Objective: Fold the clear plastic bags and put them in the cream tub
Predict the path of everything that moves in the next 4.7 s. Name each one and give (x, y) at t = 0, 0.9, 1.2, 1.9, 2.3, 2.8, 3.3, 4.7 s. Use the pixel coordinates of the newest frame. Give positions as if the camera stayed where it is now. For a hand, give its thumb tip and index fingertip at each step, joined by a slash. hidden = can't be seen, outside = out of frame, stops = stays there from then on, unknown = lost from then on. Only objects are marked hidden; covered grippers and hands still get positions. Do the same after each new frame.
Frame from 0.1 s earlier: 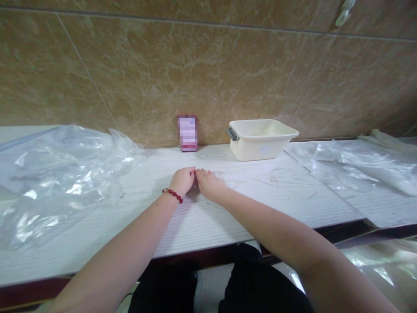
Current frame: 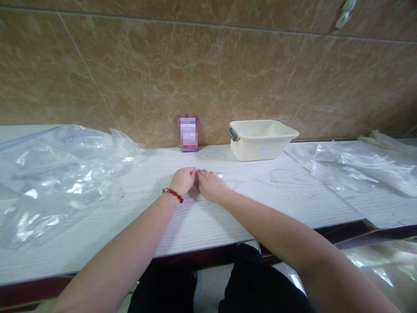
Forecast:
clear plastic bag: (207, 181) (203, 180) (203, 180) (204, 180) (204, 180) (199, 177) (200, 178) (205, 189)
left hand: (196, 172)/(199, 170) (216, 179)/(217, 170) (208, 177)/(206, 169) (201, 179)/(197, 170) (200, 179)/(196, 170) (189, 173)/(189, 169) (194, 174)/(191, 172) (202, 168)/(202, 169)
right hand: (199, 182)/(196, 173) (201, 190)/(201, 172) (205, 186)/(202, 172) (207, 181)/(207, 170) (207, 179)/(209, 169) (209, 174)/(209, 172) (209, 173)/(207, 173) (200, 180)/(203, 184)

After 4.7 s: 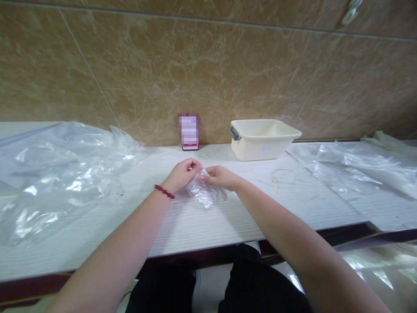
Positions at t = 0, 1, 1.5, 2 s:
clear plastic bag: (205, 189) (204, 170) (202, 169) (207, 174)
left hand: (203, 167)/(202, 168) (196, 162)/(196, 150) (197, 164)/(197, 152) (204, 170)/(203, 156)
right hand: (200, 179)/(203, 183) (206, 167)/(206, 171) (204, 172)/(205, 174) (207, 169)/(208, 172)

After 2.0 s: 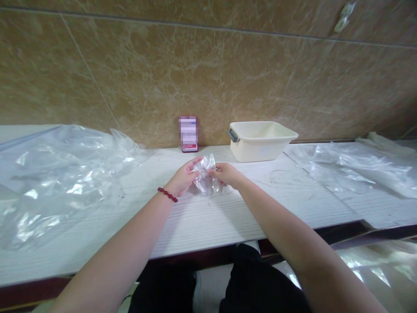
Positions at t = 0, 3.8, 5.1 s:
left hand: (204, 172)/(203, 157) (202, 169)/(204, 169) (177, 159)/(179, 158)
right hand: (207, 170)/(208, 173) (260, 134)/(261, 135) (201, 170)/(199, 171)

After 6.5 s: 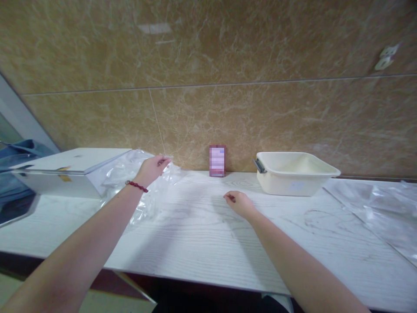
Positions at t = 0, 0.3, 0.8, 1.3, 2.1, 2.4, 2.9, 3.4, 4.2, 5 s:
clear plastic bag: (151, 193) (171, 192) (203, 191) (221, 190) (238, 195) (232, 176) (225, 182) (221, 199) (219, 216) (218, 211)
left hand: (171, 161)/(170, 163) (184, 156)/(184, 160) (187, 164)/(188, 165) (193, 174)/(193, 163) (215, 160)/(215, 159) (211, 152)/(211, 151) (209, 184)/(211, 181) (207, 224)/(211, 225) (246, 289)/(243, 248) (225, 242)/(226, 218)
right hand: (227, 198)/(224, 200) (222, 200)/(218, 195) (219, 206)/(224, 180) (236, 179)/(234, 178) (237, 163)/(237, 167) (239, 152)/(237, 155) (242, 185)/(233, 177) (236, 226)/(227, 219) (226, 228)/(215, 220) (227, 186)/(223, 178)

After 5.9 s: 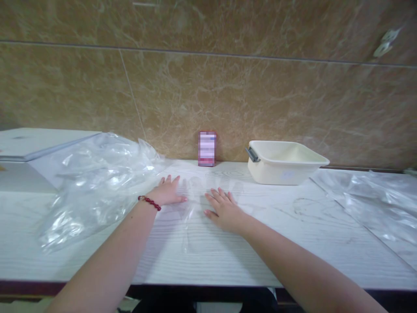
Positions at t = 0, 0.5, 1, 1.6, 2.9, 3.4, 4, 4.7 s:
left hand: (187, 199)/(179, 180) (183, 198)/(178, 199) (182, 197)/(180, 197) (185, 196)/(183, 198) (200, 196)/(196, 194) (188, 199)/(191, 198) (191, 210)/(197, 202) (191, 217)/(196, 200)
right hand: (205, 211)/(206, 195) (205, 214)/(205, 197) (205, 207)/(203, 198) (197, 208)/(189, 207) (206, 197)/(200, 196) (213, 201)/(208, 204) (216, 203)/(209, 206) (216, 203)/(209, 207)

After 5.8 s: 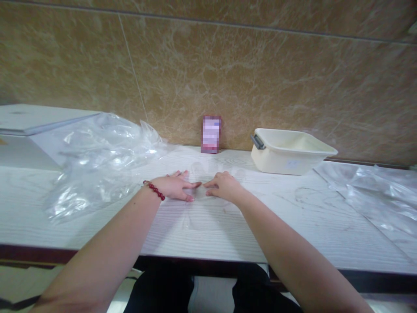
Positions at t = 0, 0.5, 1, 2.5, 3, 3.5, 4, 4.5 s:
clear plastic bag: (210, 193) (210, 193) (210, 193) (218, 190) stops
left hand: (194, 201)/(198, 183) (190, 203)/(196, 182) (189, 203)/(195, 182) (215, 179)/(219, 171) (223, 168)/(224, 163) (225, 169)/(229, 166) (226, 171)/(228, 169) (221, 173)/(222, 176)
right hand: (207, 194)/(204, 186) (215, 194)/(212, 185) (217, 194)/(214, 185) (238, 168)/(239, 168) (231, 169)/(233, 170) (228, 171)/(229, 172) (227, 172)/(225, 173) (229, 169)/(228, 170)

